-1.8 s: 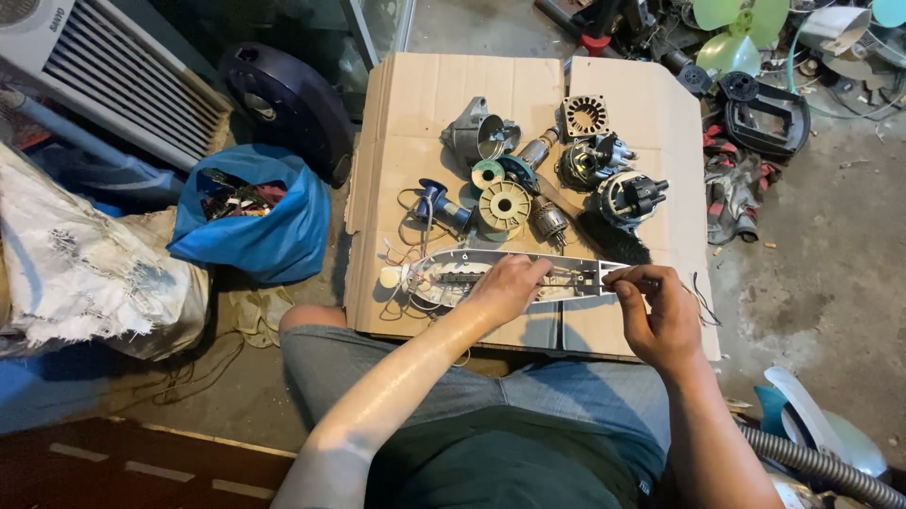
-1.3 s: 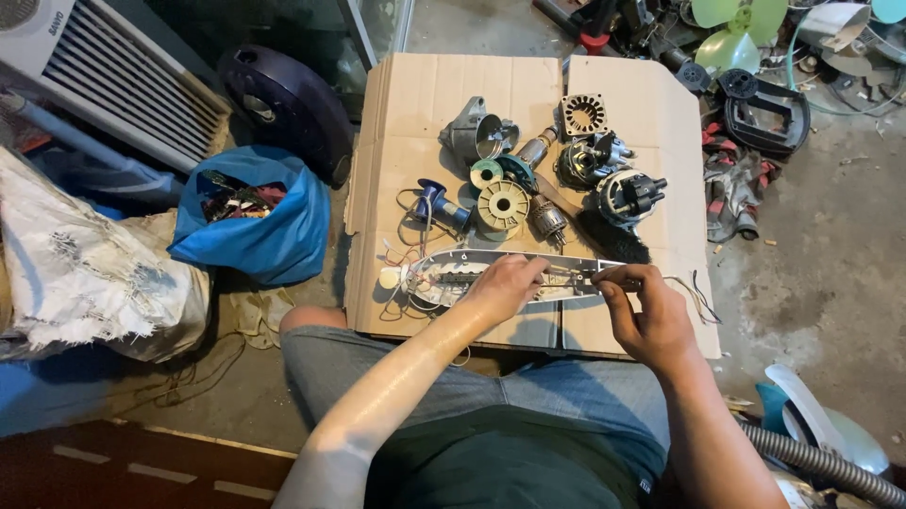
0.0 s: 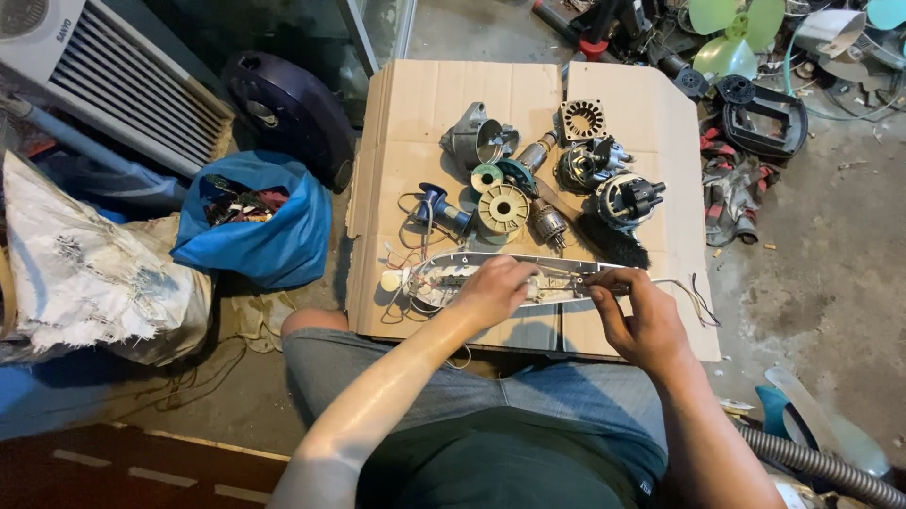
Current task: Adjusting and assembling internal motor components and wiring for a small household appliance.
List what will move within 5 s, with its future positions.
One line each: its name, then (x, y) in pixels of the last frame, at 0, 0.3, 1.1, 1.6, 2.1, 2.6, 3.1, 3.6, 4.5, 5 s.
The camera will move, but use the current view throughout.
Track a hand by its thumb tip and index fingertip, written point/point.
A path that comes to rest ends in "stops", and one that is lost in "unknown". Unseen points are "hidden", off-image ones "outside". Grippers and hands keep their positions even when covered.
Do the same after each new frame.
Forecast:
left hand: (525, 289)/(533, 272) (510, 318)/(499, 254) (505, 318)/(498, 248) (506, 317)/(499, 247) (496, 313)/(499, 247) (500, 316)/(494, 248) (504, 316)/(497, 248) (497, 314)/(497, 248) (500, 314)/(497, 248) (493, 311)/(498, 248)
right hand: (591, 289)/(601, 280) (602, 292)/(591, 284) (584, 289)/(566, 275) (583, 284)/(574, 278) (586, 281)/(575, 249) (574, 284)/(557, 263) (558, 286)/(534, 267) (564, 271)/(550, 256) (579, 280)/(558, 257) (576, 294)/(561, 250)

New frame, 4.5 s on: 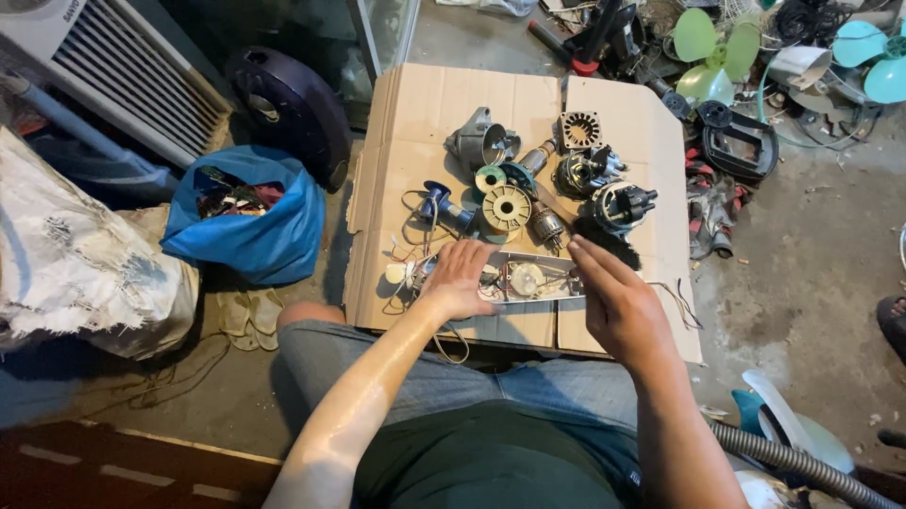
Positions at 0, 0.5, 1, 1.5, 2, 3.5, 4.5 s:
right hand: (586, 271)/(568, 248) (583, 284)/(570, 242) (584, 288)/(578, 264) (577, 289)/(578, 283) (583, 279)/(564, 272) (583, 282)/(585, 257) (567, 286)/(541, 259)

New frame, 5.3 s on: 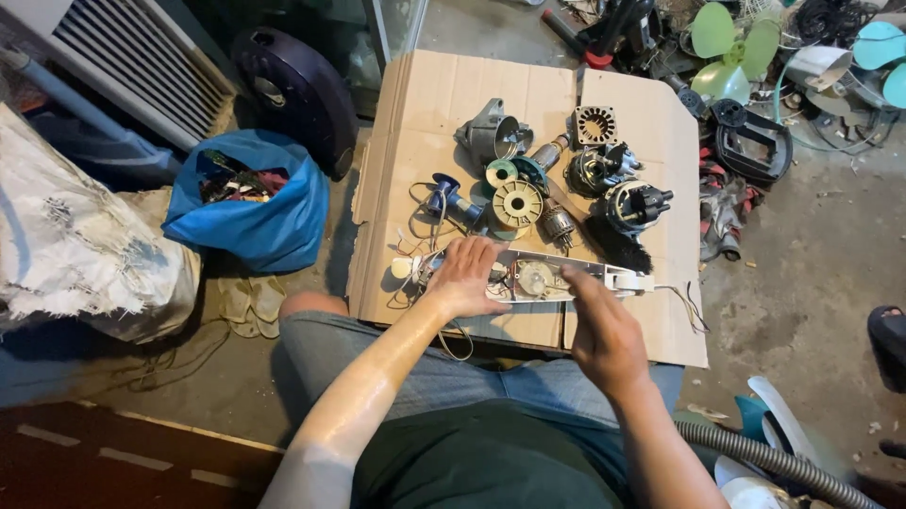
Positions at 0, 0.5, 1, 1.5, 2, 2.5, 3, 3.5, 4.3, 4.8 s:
right hand: (585, 299)/(562, 269) (571, 286)/(583, 283) (567, 285)/(582, 289) (567, 296)/(584, 302) (630, 276)/(636, 276) (598, 265)/(600, 260) (590, 269)/(594, 263) (588, 275)/(590, 266) (594, 271)/(593, 262) (596, 271)/(595, 265)

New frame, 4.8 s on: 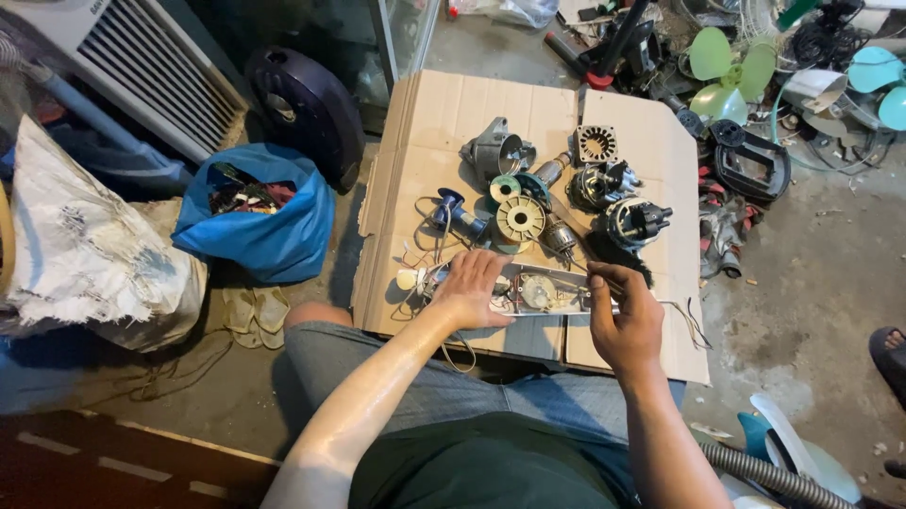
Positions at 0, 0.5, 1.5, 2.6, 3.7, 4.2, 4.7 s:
left hand: (506, 322)/(511, 254) (528, 258)/(524, 229) (529, 252)/(526, 228) (523, 249)/(523, 230) (526, 286)/(534, 272) stops
right hand: (599, 277)/(598, 271) (601, 278)/(600, 269) (611, 272)/(611, 265) (620, 276)/(621, 267) (628, 297)/(627, 290) stops

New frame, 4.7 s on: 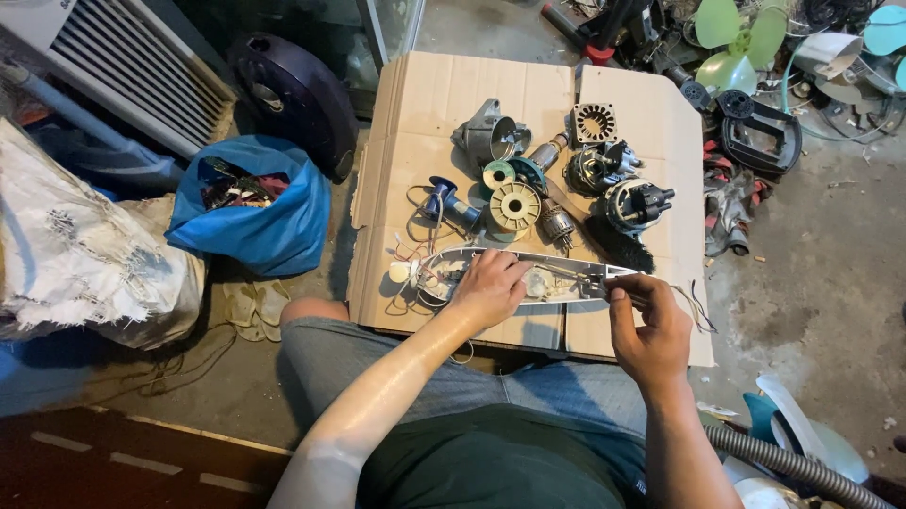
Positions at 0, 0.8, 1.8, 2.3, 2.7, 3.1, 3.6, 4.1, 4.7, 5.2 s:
left hand: (519, 279)/(528, 265) (523, 280)/(532, 266) (522, 284)/(532, 271) (522, 285)/(532, 270) (522, 284)/(531, 271) (518, 283)/(518, 259) (510, 310)/(500, 240) (507, 310)/(501, 240) (497, 306)/(501, 240) (506, 309)/(503, 239)
right hand: (622, 289)/(621, 280) (616, 288)/(615, 279) (619, 285)/(618, 275) (619, 284)/(619, 274) (617, 285)/(619, 274) (597, 276)/(604, 257) (565, 262)/(556, 250) (555, 252)/(539, 245) (565, 247)/(593, 260) (572, 252)/(574, 244)

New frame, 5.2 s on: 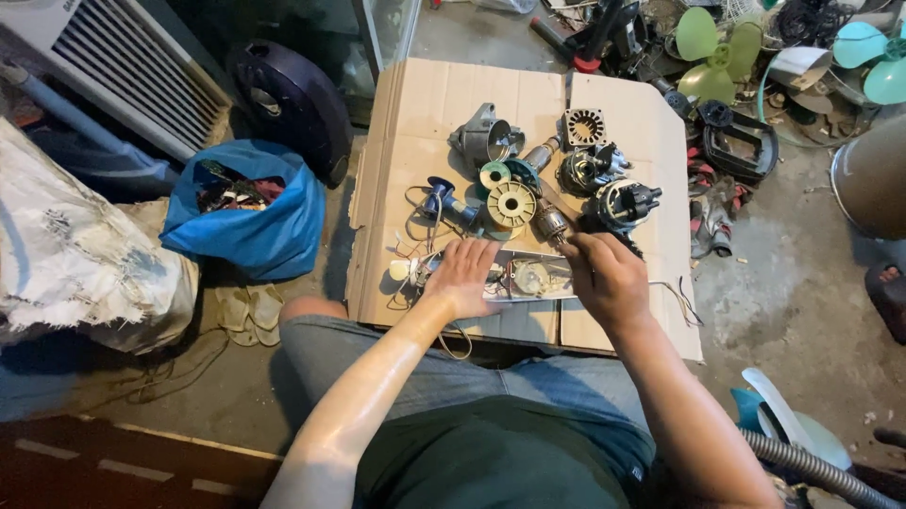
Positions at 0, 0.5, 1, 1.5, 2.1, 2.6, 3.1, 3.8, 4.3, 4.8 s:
left hand: (500, 308)/(497, 239) (505, 308)/(497, 240) (501, 294)/(500, 239) (512, 313)/(499, 243) (505, 314)/(495, 243) (503, 313)/(497, 243) (512, 314)/(498, 244) (509, 305)/(496, 243) (488, 292)/(501, 248) (502, 323)/(498, 244)
right hand: (565, 247)/(567, 240) (566, 253)/(560, 249) (560, 261)/(549, 256) (566, 257)/(546, 243) (571, 270)/(554, 260) (572, 265)/(589, 271) (577, 278)/(541, 261) (549, 266)/(561, 266) (559, 285)/(548, 266) (577, 289)/(577, 281)

